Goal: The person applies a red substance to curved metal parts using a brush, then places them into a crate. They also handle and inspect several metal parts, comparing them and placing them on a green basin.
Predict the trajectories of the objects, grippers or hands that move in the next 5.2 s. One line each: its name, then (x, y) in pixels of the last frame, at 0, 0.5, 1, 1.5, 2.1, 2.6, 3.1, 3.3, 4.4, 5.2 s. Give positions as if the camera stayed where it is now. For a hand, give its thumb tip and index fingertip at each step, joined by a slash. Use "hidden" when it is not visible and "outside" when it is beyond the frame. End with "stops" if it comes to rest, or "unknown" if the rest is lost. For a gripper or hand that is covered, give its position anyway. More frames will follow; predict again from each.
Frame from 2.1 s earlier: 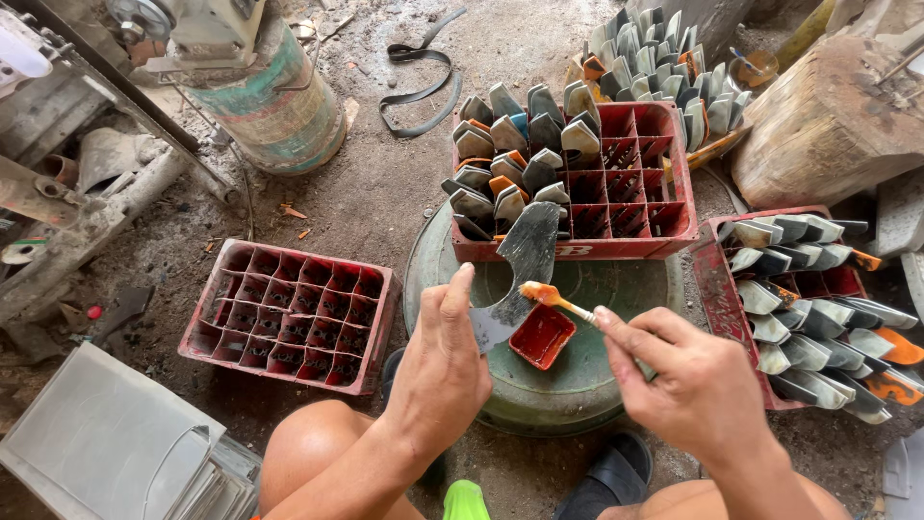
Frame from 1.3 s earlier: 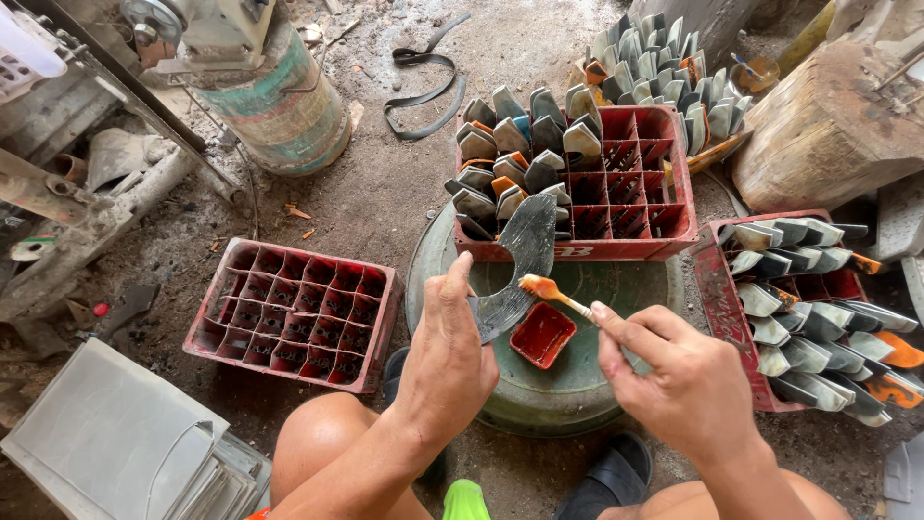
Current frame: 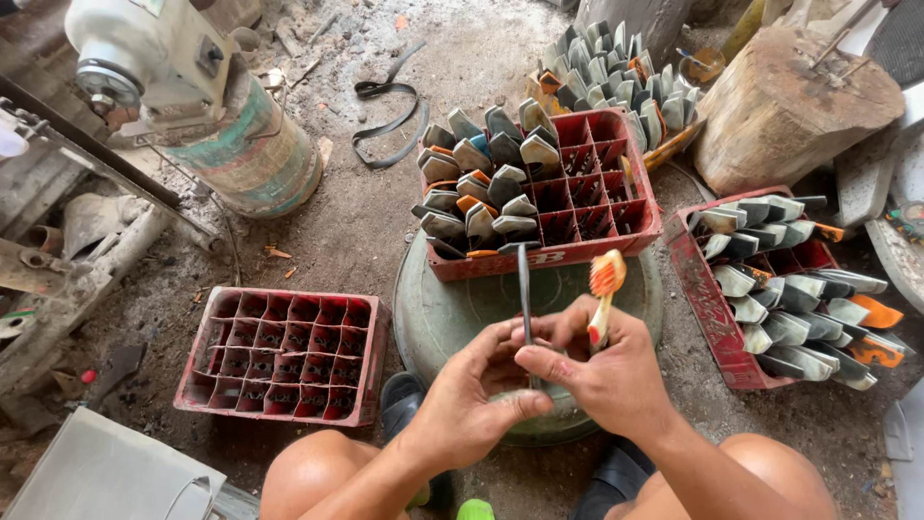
curved dark metal blade: (525, 311) (488, 415) (517, 383) (518, 375) (471, 316) (488, 329) (491, 314) (487, 310) (499, 290) (509, 309)
orange-stained toothbrush: (602, 300) (542, 346) (532, 338) (535, 347) (603, 259) (537, 263) (567, 239) (534, 271) (593, 253) (581, 280)
left hand: (552, 399)/(544, 320) (466, 448)/(469, 423) (488, 417)/(493, 392) (486, 410)/(491, 383) (455, 324)/(492, 320) (463, 352)/(507, 334) (469, 349)/(511, 330) (469, 348)/(508, 324) (479, 345)/(483, 300) (471, 343)/(480, 303)
right hand: (529, 353)/(553, 345) (559, 368)/(555, 350) (546, 359)/(542, 350) (559, 351)/(545, 350) (643, 293)/(629, 267) (561, 307)/(554, 269) (581, 288)/(579, 250) (562, 313)/(555, 271) (622, 289)/(615, 252) (618, 310)/(604, 278)

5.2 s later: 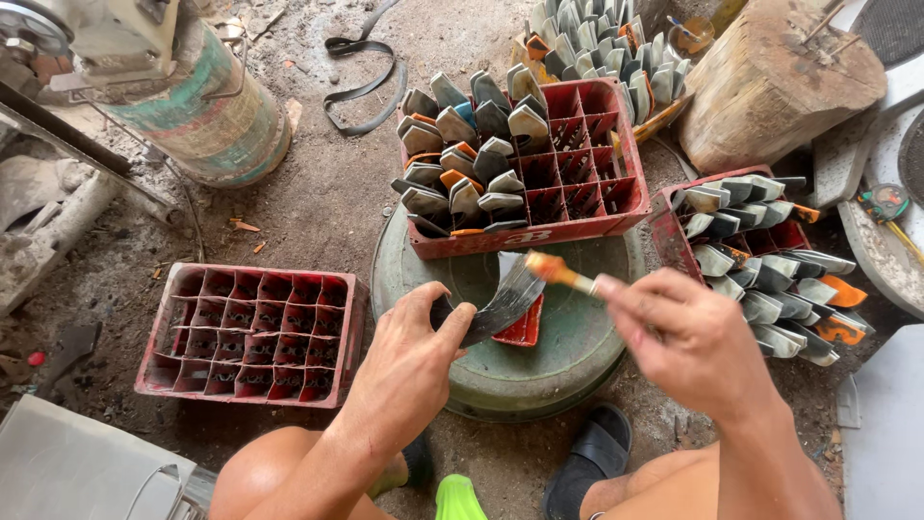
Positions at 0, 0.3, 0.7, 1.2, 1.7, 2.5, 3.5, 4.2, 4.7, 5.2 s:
curved dark metal blade: (498, 311) (512, 318) (503, 323) (497, 316) (490, 306) (499, 326) (463, 300) (568, 299) (505, 119) (510, 123)
orange-stained toothbrush: (575, 282) (572, 274) (552, 321) (547, 327) (559, 299) (549, 306) (655, 288) (686, 238) (806, 166) (766, 156)
left hand: (458, 347)/(467, 305) (431, 358)/(472, 315) (431, 357)/(469, 316) (455, 356)/(466, 314) (451, 352)/(459, 306) (446, 362)/(467, 322) (434, 318)/(483, 296) (526, 337)/(517, 281) (484, 117)/(458, 103) (507, 109)/(472, 98)
right hand: (614, 314)/(599, 281) (608, 299)/(591, 275) (601, 345)/(578, 317) (596, 344)/(572, 317) (599, 325)/(581, 294) (589, 324)/(570, 297) (612, 317)/(642, 298) (641, 257)/(615, 226) (747, 175)/(754, 158) (707, 172)/(732, 149)

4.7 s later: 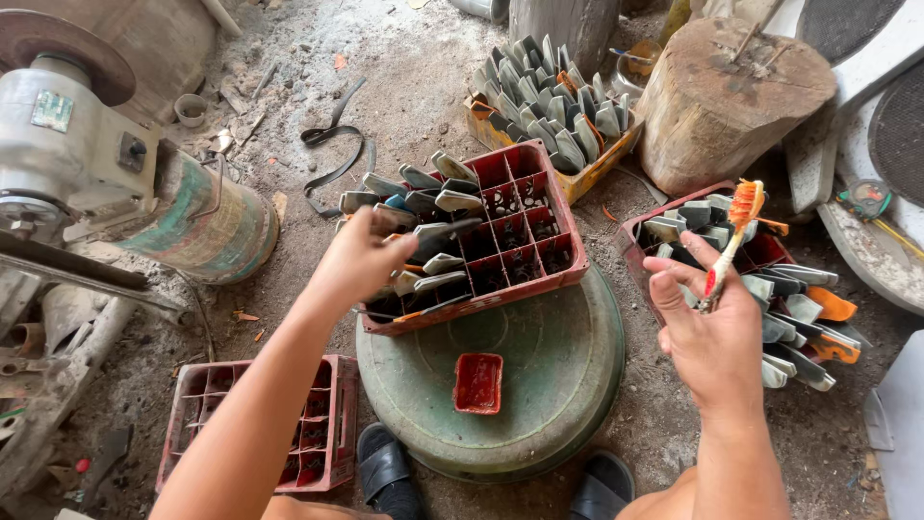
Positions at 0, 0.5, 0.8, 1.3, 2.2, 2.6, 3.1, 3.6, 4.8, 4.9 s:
curved dark metal blade: (442, 231) (468, 212) (474, 211) (478, 212) (474, 229) (474, 229) (474, 229) (474, 229) hidden hidden
orange-stained toothbrush: (726, 254) (691, 242) (679, 239) (674, 242) (678, 254) (557, 364) (537, 394) (532, 388) (778, 480) (772, 461)
small red square cup: (478, 383) (478, 383) (478, 383) (478, 383) (481, 378) (517, 384) (525, 393) (524, 384) (769, 468) (762, 447)
left hand: (415, 240)/(395, 226) (460, 203)/(427, 198) (470, 206)/(444, 199) (488, 203)/(466, 194) (499, 392)/(435, 361) (511, 421)/(480, 354) (518, 429)/(494, 354) (506, 417)/(469, 355) (493, 386)/(496, 378) (491, 385)/(494, 377)
right hand: (659, 279)/(683, 240) (632, 267)/(662, 230) (623, 268)/(655, 230) (616, 273)/(650, 232) (621, 289)/(648, 251) (570, 379)/(580, 368) (546, 401)/(553, 386) (546, 392)/(553, 329) (760, 506)/(786, 440) (753, 491)/(780, 412)

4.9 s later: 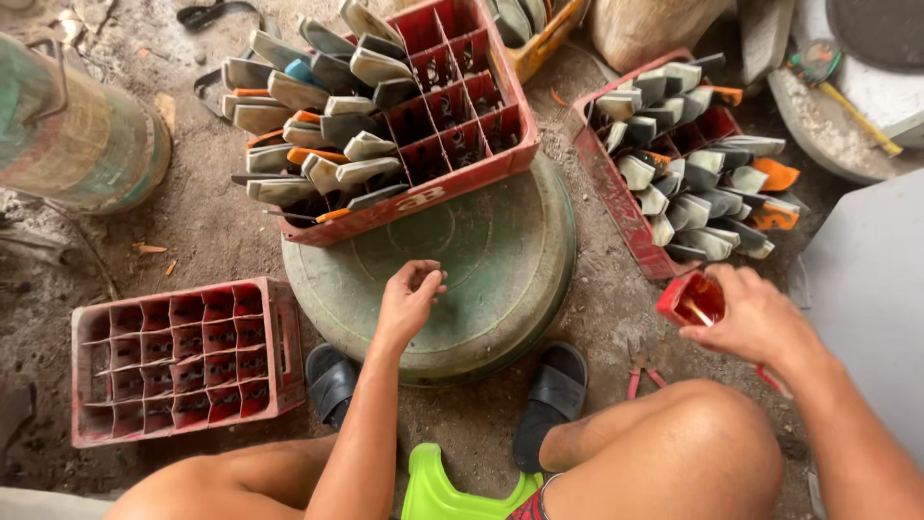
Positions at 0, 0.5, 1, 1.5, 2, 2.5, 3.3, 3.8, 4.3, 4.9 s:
orange-stained toothbrush: (699, 312) outside (381, 331) (164, 339) (186, 339) (182, 346) stops
small red square cup: (692, 300) outside (341, 341) (145, 380) (173, 377) (165, 355) stops
red crate half filled with blades: (396, 118) (396, 118) (396, 118) (396, 118) (396, 118) (417, 97) (404, 111) (248, 71) (243, 117) (239, 139)
left hand: (438, 270)/(441, 263) (441, 267)/(445, 265) (362, 322)/(365, 297) (152, 377)/(152, 395) (178, 377)/(149, 394) (179, 283)/(185, 283) (262, 152)/(285, 141) (111, 136)/(137, 131) (150, 177)/(166, 173) (170, 221)/(181, 225)
right hand: (682, 338)/(710, 268) (835, 324)/(867, 193) (358, 388)/(308, 289) (449, 299)/(445, 234) (552, 71)/(566, 68) (542, 61)/(545, 71) (528, 69)/(543, 92) outside/(357, 2) (281, 17)/(301, 36) (292, 46)/(303, 40)

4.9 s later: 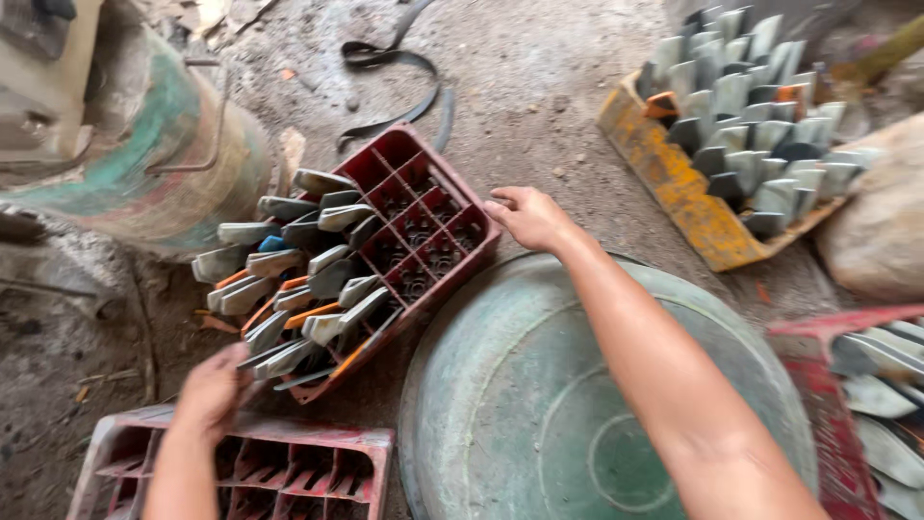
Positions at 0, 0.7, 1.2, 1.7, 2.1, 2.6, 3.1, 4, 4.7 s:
red crate half filled with blades: (361, 260) (345, 249) stops
yellow crate full of blades: (736, 144) (736, 144) (736, 144) (732, 155) (717, 168) (699, 181) (737, 164) outside (618, 349)
left hand: (246, 346)/(254, 343) (192, 353)/(214, 334) (616, 192)/(589, 189) (610, 100)/(599, 109) (621, 60)/(620, 77) (620, 86)/(607, 112) (628, 77)/(640, 109) outside (457, 402)/(482, 375)
right hand: (485, 204)/(492, 192) (868, 401)/(858, 393) (792, 246)/(774, 253) (787, 238)/(777, 245) (793, 261)/(782, 266) (823, 246)/(791, 246) (912, 245)/(871, 250) outside (823, 390)/(789, 394)

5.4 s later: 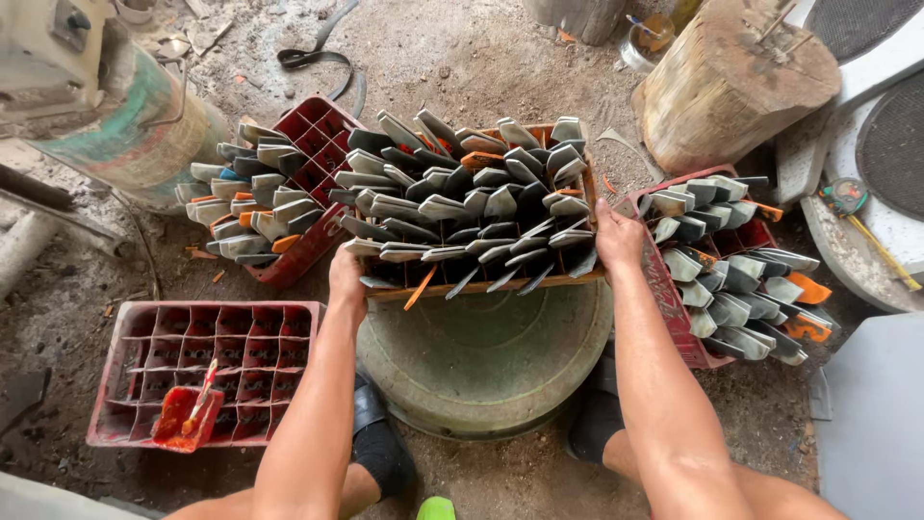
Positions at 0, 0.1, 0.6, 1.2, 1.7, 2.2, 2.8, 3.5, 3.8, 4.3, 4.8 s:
yellow crate full of blades: (469, 209) (470, 229) (478, 343) (519, 368) (538, 364) (538, 364) (530, 325) (530, 350) (540, 460) (535, 499) (533, 492)
left hand: (353, 242)/(369, 240) (350, 257)/(366, 252) (342, 380)/(359, 379) (371, 407)/(390, 405) (388, 402)/(408, 397) (389, 422)/(429, 418) (393, 373)/(433, 366) (391, 344)/(406, 357) (384, 438)/(402, 473) (416, 467)/(430, 489) (403, 441)/(409, 468)
right hand: (599, 201)/(600, 208) (603, 213)/(603, 223) (620, 329)/(624, 333) (658, 357)/(669, 360) (689, 349)/(675, 353) (683, 343)/(675, 343) (670, 305)/(664, 326) (676, 342)/(669, 354) (700, 415)/(690, 428) (665, 474)/(660, 491) (650, 476)/(648, 504)

